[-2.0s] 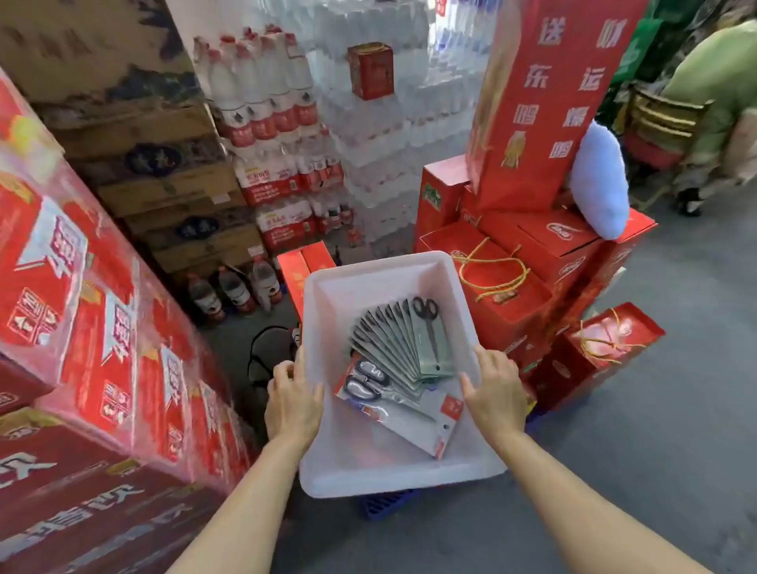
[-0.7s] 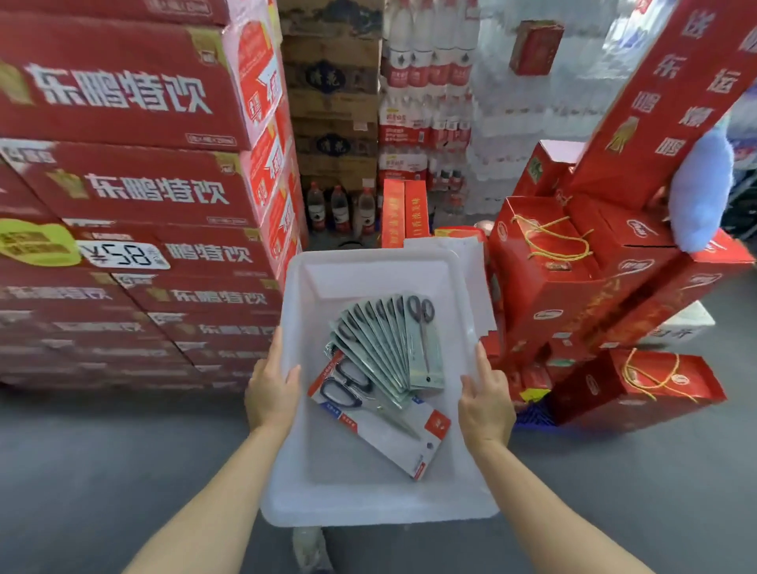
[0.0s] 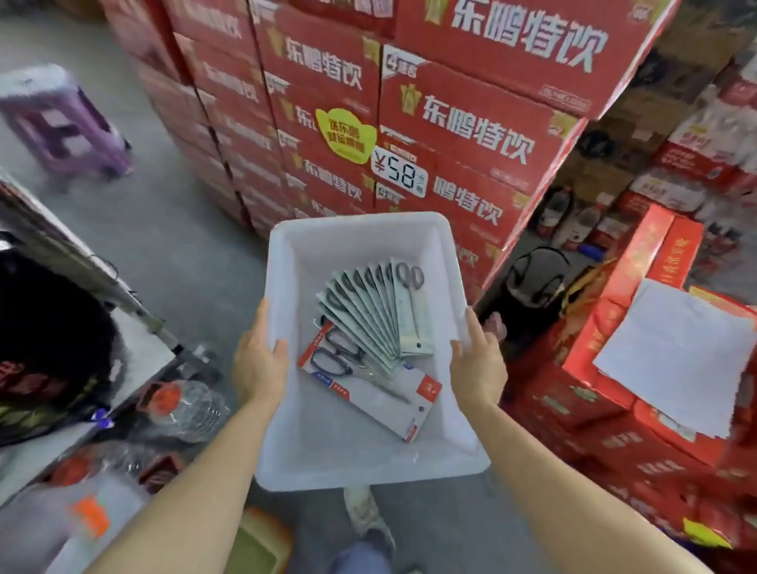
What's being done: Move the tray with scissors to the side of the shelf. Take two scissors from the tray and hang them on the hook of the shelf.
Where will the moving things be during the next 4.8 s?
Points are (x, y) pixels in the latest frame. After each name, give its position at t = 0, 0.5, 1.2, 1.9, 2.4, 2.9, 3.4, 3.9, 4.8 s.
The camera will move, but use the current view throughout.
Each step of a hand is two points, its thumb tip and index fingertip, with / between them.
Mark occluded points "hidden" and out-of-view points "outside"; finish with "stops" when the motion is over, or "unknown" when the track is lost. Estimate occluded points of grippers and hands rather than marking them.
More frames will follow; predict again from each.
white plastic tray: (369, 352) (263, 248) (165, 134) (55, 54) outside outside outside outside outside
black scissors in pale green pack: (413, 308) (304, 221) (200, 132) (94, 62) (34, 38) (14, 26) (7, 34) (23, 56) (30, 65)
left hand: (277, 341)/(264, 298) (182, 273)/(153, 241) (102, 172)/(64, 149) (6, 91)/outside outside outside outside outside outside
right hand: (460, 338)/(472, 304) (348, 227)/(348, 197) (233, 122)/(230, 100) (117, 51)/(111, 32) (55, 27)/(52, 14) (27, 11)/(25, 1) (20, 23)/(19, 14) (37, 47)/(37, 41) (33, 61)/(21, 64)

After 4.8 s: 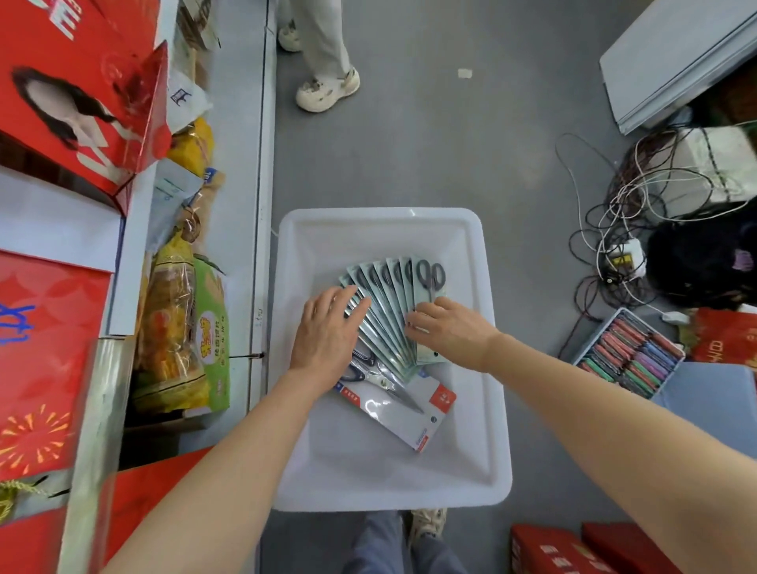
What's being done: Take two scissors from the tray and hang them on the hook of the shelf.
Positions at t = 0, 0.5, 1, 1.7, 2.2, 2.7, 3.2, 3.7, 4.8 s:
black scissors in pale green pack: (432, 305) (432, 305) (428, 317) (417, 291) (329, 213) (69, 212) hidden hidden hidden
black scissors in pale green pack: hidden hidden hidden (390, 369) (420, 309) (328, 256) hidden hidden hidden
left hand: (344, 335)/(360, 300) (355, 299)/(378, 275) (426, 289)/(445, 289) (409, 276)/(416, 264) (321, 228)/(310, 205) (60, 243)/(19, 207) unknown
right hand: (445, 339)/(416, 328) (413, 318)/(410, 328) (405, 353)/(413, 368) (406, 352)/(404, 352) (450, 250)/(464, 203) (349, 115)/outside unknown

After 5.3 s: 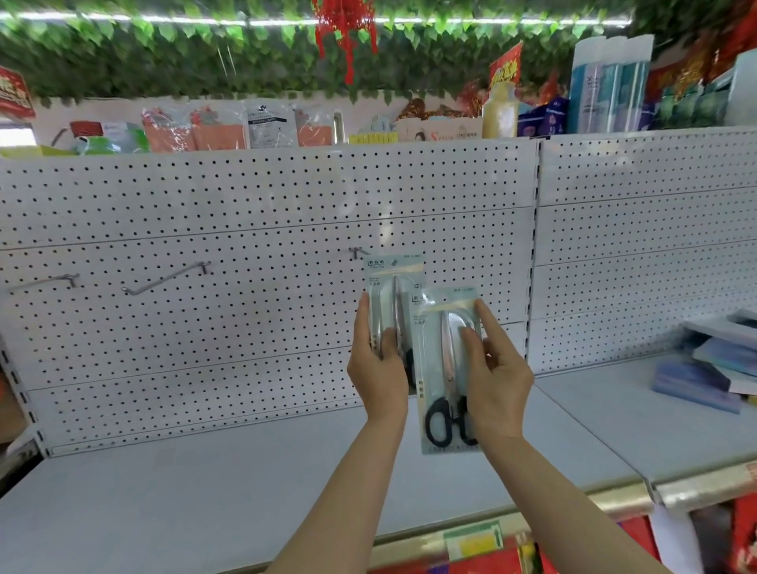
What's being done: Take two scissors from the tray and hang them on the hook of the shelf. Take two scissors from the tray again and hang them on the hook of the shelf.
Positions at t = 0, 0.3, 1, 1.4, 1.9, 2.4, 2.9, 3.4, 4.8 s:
black scissors in pale green pack: (395, 324) (397, 317) (387, 319) (370, 311) hidden hidden hidden hidden hidden
black scissors in pale green pack: (448, 369) (446, 363) (430, 349) (406, 329) (393, 326) (383, 312) (376, 300) stops
left hand: (388, 331)/(366, 294) (386, 322)/(364, 287) (377, 326)/(360, 291) (363, 312)/(351, 287) (395, 289)/(380, 254) (384, 284)/(372, 250) (378, 308)/(354, 267) (485, 498)/(464, 435) outside
right hand: (468, 331)/(482, 301) (467, 324)/(479, 295) (451, 310)/(463, 282) (427, 290)/(437, 265) (411, 292)/(419, 268) (399, 288)/(404, 264) (426, 306)/(436, 275) (550, 479)/(560, 436) outside

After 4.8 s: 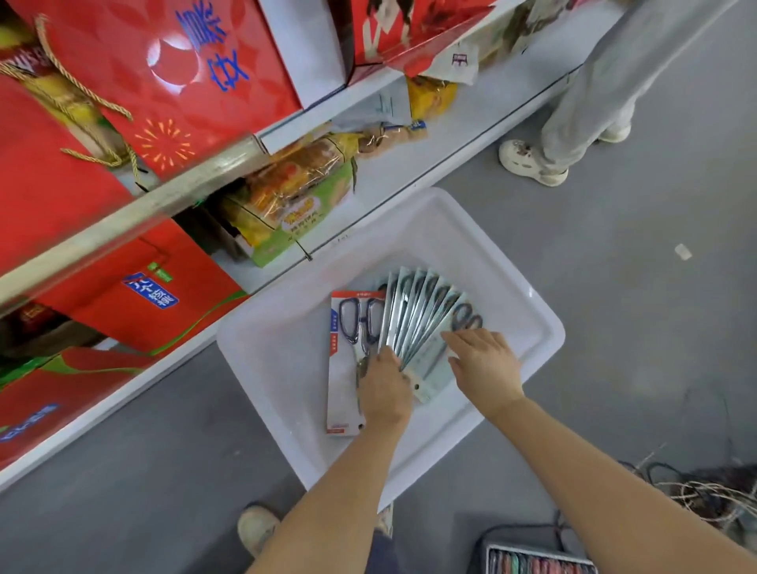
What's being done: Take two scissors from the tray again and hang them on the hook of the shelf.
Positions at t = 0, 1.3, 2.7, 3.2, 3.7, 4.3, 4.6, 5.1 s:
black scissors in pale green pack: (442, 349) (440, 283) (94, 142) hidden hidden hidden hidden hidden
left hand: (403, 373)/(396, 361) (404, 389)/(400, 373) (5, 143)/outside unknown
right hand: (461, 367)/(450, 339) (455, 274)/(458, 270) (128, 108)/(122, 87) unknown

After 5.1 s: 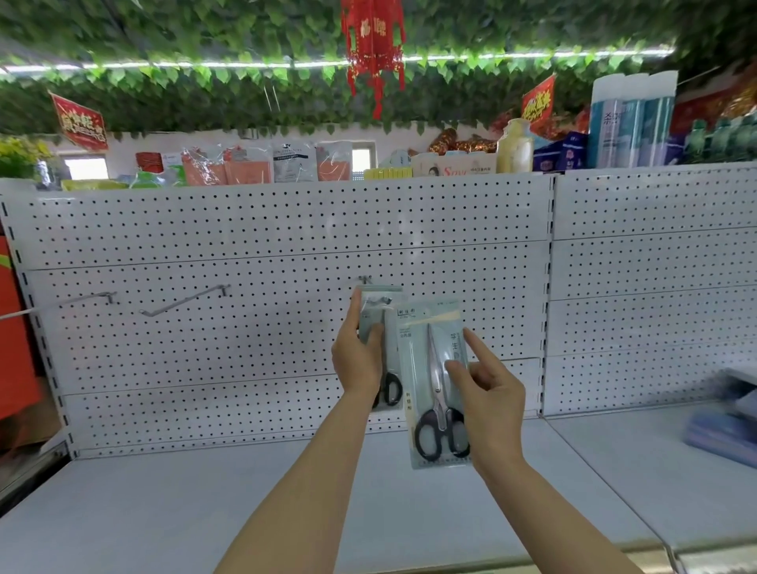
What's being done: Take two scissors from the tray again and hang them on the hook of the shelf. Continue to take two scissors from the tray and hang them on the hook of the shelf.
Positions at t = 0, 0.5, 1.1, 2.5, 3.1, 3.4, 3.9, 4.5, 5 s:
black scissors in pale green pack: (434, 383) (394, 357) (391, 356) (376, 330) stops
left hand: (379, 324)/(357, 288) (363, 296)/(357, 273) (393, 326)/(373, 285) (463, 524)/(436, 456) outside outside outside outside outside
right hand: (452, 361)/(466, 325) (407, 336)/(421, 305) (403, 341)/(415, 315) (540, 523)/(552, 467) outside outside outside outside outside

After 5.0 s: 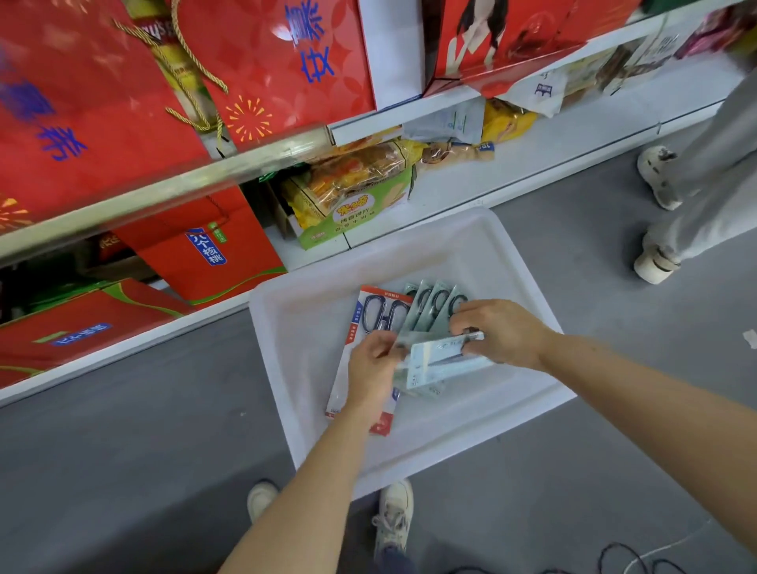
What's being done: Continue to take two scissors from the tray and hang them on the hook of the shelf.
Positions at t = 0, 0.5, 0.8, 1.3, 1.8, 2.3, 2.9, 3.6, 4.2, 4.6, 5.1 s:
black scissors in pale green pack: (435, 369) (308, 247) (167, 133) hidden hidden hidden hidden hidden hidden hidden hidden
black scissors in pale green pack: (444, 349) (346, 297) (200, 212) hidden hidden hidden hidden hidden hidden hidden hidden
left hand: (403, 353)/(405, 346) (276, 245)/(296, 240) (116, 180)/(129, 148) unknown
right hand: (465, 345)/(459, 340) (354, 286)/(354, 274) (222, 204)/(214, 169) unknown

